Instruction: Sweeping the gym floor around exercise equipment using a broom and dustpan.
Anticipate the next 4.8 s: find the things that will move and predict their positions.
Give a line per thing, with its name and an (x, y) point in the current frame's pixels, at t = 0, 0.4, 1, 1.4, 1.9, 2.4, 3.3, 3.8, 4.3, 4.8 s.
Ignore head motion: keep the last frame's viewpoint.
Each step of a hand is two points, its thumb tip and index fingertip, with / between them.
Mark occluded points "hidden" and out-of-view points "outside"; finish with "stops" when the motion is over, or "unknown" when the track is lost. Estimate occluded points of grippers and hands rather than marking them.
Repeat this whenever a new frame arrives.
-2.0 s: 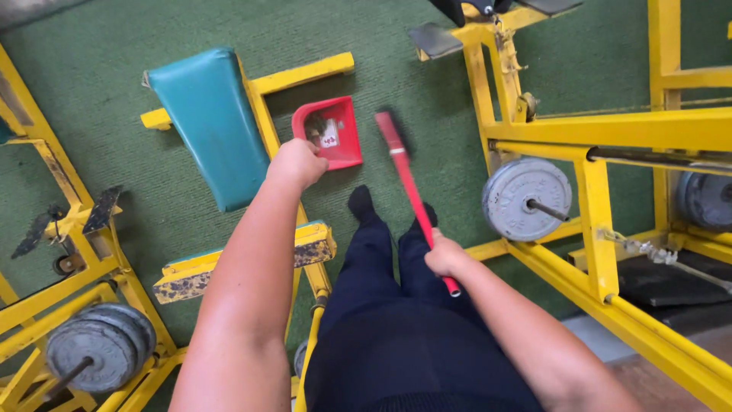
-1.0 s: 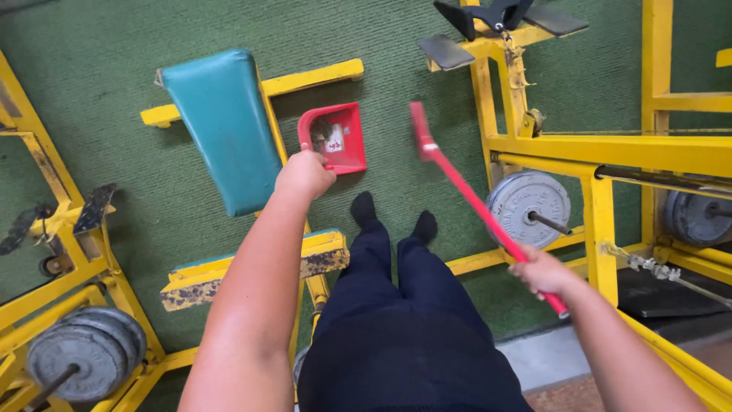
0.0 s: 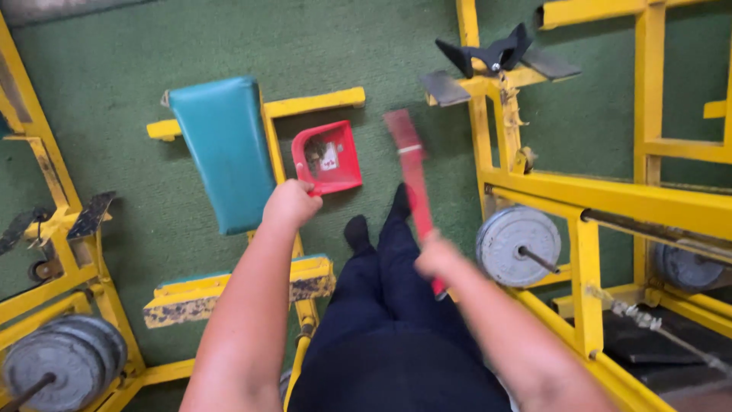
red long-handled dustpan: (327, 159) (328, 155) (317, 171) (306, 190) (320, 192) (346, 214) (366, 260) (366, 266) (361, 270) (352, 277)
red broom with black bristles: (416, 192) (479, 188) (418, 182) (398, 194) (390, 140) (347, 131) (406, 164) (401, 153) (403, 187) (376, 213)
left hand: (318, 197)/(314, 188) (318, 192)/(312, 184) (313, 229)/(307, 217) (311, 230)/(307, 222) (344, 241)/(345, 236) (393, 295)/(383, 288) (409, 303)/(396, 294) (407, 303)/(394, 294) (395, 332)/(385, 323) (376, 316)/(367, 310)
right hand: (426, 261)/(441, 232) (525, 260)/(516, 230) (492, 245)/(481, 211) (436, 240)/(437, 217) (464, 163)/(440, 134) (406, 134)/(380, 115) (477, 179)/(452, 152) (476, 152)/(448, 133) (482, 167)/(448, 154) (432, 218)/(420, 202)

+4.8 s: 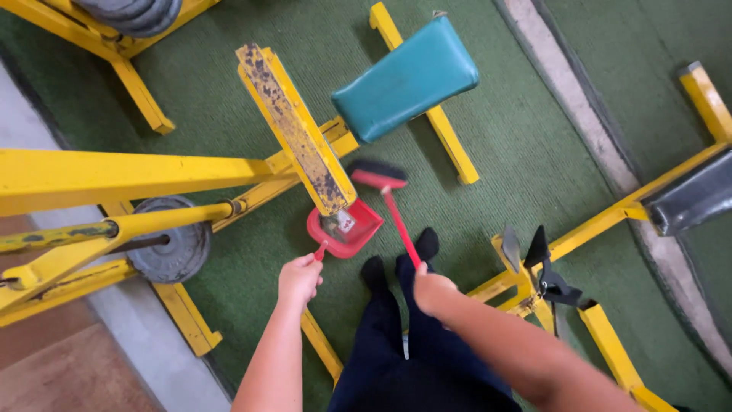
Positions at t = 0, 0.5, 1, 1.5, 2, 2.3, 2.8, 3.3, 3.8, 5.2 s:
red long-handled dustpan: (344, 229) (341, 229) (336, 234) (340, 241) (473, 197) (586, 144) (620, 103) (588, 83) (591, 66) (610, 54)
red broom with black bristles: (401, 229) (428, 199) (460, 204) (419, 268) (623, 248) (662, 237) (580, 209) (662, 262) (595, 162) (587, 152)
left hand: (319, 265)/(315, 255) (317, 261)/(316, 252) (288, 270)/(289, 261) (310, 284)/(311, 270) (373, 262)/(373, 244) (483, 181)/(481, 166) (563, 113)/(558, 104) (556, 77)/(551, 72) (550, 49)/(546, 46) (573, 30)/(569, 30)
right hand: (420, 280)/(427, 265) (445, 232)/(455, 238) (504, 257)/(497, 234) (468, 319)/(465, 290) (647, 336)/(650, 313) (657, 296)/(654, 296) (561, 258)/(556, 252) (653, 302)/(652, 295) (583, 216)/(582, 208) (574, 196)/(573, 196)

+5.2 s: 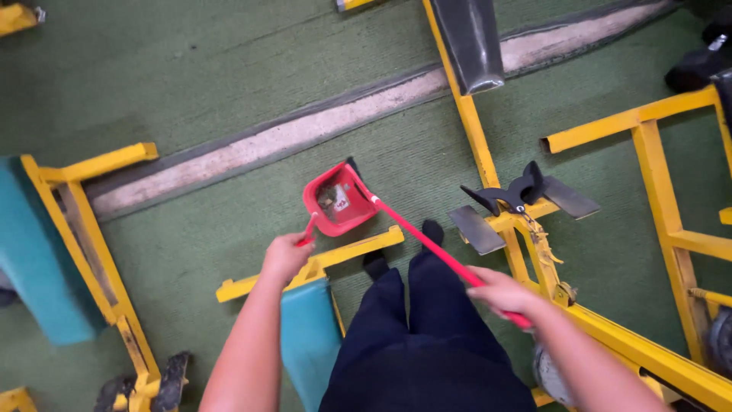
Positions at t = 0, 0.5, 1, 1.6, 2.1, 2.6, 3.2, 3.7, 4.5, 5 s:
red long-handled dustpan: (339, 200) (440, 162) (661, 36) (693, 2) (644, 5) (652, 0) (650, 3) outside outside outside
red broom with black bristles: (426, 241) (588, 220) (655, 184) (695, 170) (567, 126) (558, 124) (567, 109) (617, 91) (720, 256) (724, 295)
left hand: (313, 246)/(308, 234) (339, 206)/(340, 194) (534, 39)/(529, 36) outside outside outside outside outside outside outside
right hand: (470, 293)/(465, 267) (636, 305)/(634, 277) (645, 244)/(634, 237) (666, 195)/(662, 203) (523, 127)/(514, 128) (515, 137)/(539, 146) (525, 128)/(551, 128) (595, 113)/(586, 131) (685, 244)/(677, 260) (697, 278)/(687, 280)

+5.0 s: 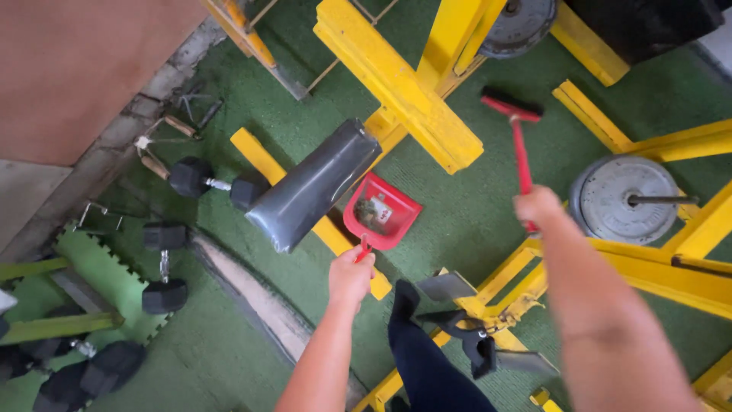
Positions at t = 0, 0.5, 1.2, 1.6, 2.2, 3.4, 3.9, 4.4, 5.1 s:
red long-handled dustpan: (380, 213) (380, 217) (386, 212) (386, 215) (389, 218) (391, 220) (394, 222) (379, 221) (378, 215)
red broom with black bristles: (522, 160) (462, 271) (442, 274) (534, 215) (510, 241) (441, 286) (495, 269) (515, 230) (463, 270)
left hand: (372, 254)/(366, 245) (380, 242)/(371, 234) (382, 249)/(374, 236) (378, 258)/(373, 242) (369, 274)/(368, 258) (387, 262)/(381, 246) (390, 259)/(379, 243) (341, 267)/(340, 255) (361, 252)/(361, 244)
right hand: (518, 202)/(521, 204) (511, 343)/(506, 311) (466, 332)/(467, 306) (524, 262)/(526, 264) (532, 306)/(530, 299) (447, 348)/(452, 323) (478, 331)/(479, 320) (537, 292)/(533, 275) (500, 337)/(494, 306)

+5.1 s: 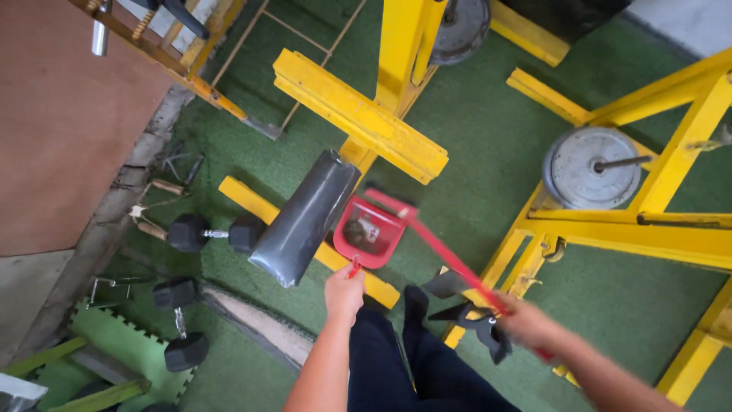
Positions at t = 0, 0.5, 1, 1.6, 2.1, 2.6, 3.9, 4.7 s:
red long-handled dustpan: (368, 232) (368, 230) (364, 235) (359, 237) (362, 232) (360, 234) (455, 202) (508, 83)
red broom with black bristles: (456, 264) (432, 217) (486, 213) (444, 265) (434, 218) (493, 214) (532, 262) (588, 137)
left hand: (360, 270)/(359, 262) (358, 274)/(356, 264) (359, 273)/(355, 262) (362, 270)/(353, 257) (363, 270)/(355, 257) (366, 269)/(354, 256) (408, 260)/(412, 243) (473, 111)/(466, 104)
right hand: (502, 318)/(491, 291) (439, 262)/(446, 234) (516, 262)/(507, 234) (511, 327)/(493, 294) (443, 265)/(451, 240) (522, 257)/(517, 234) (527, 318)/(524, 308) (585, 176)/(578, 179)

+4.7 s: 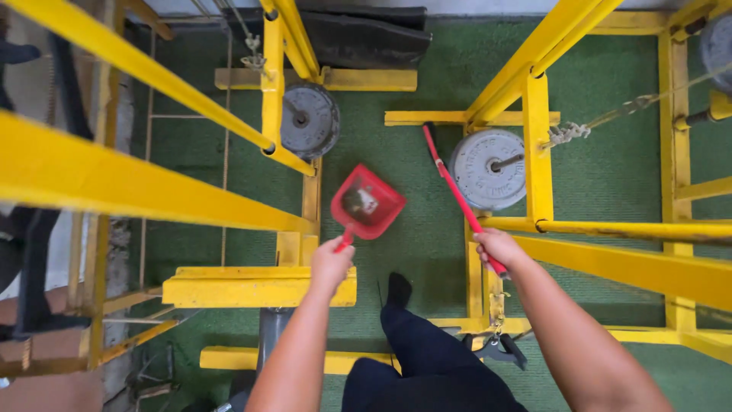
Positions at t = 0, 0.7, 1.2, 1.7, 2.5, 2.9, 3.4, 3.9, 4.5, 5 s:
red long-handled dustpan: (366, 204) (348, 188) (341, 182) (329, 170) (330, 156) (332, 165) (330, 179) (341, 238) (338, 248) (340, 254)
red broom with black bristles: (460, 199) (401, 246) (428, 204) (414, 164) (403, 158) (394, 127) (419, 128) (377, 147) (412, 150) (411, 247)
left hand: (351, 248)/(344, 237) (349, 218)/(347, 212) (343, 219)/(338, 211) (319, 235)/(314, 230) (358, 191)/(349, 192) (361, 200)/(350, 201) (373, 241)/(362, 240) (399, 313)/(390, 309) (372, 306)/(362, 304) (370, 318)/(361, 316)
right hand: (476, 235)/(474, 237) (421, 277)/(422, 254) (429, 241)/(439, 221) (442, 199)/(437, 174) (448, 169)/(435, 159) (415, 140)/(417, 130) (469, 137)/(449, 126) (399, 166)/(394, 143) (451, 155)/(436, 149) (456, 256)/(433, 238)

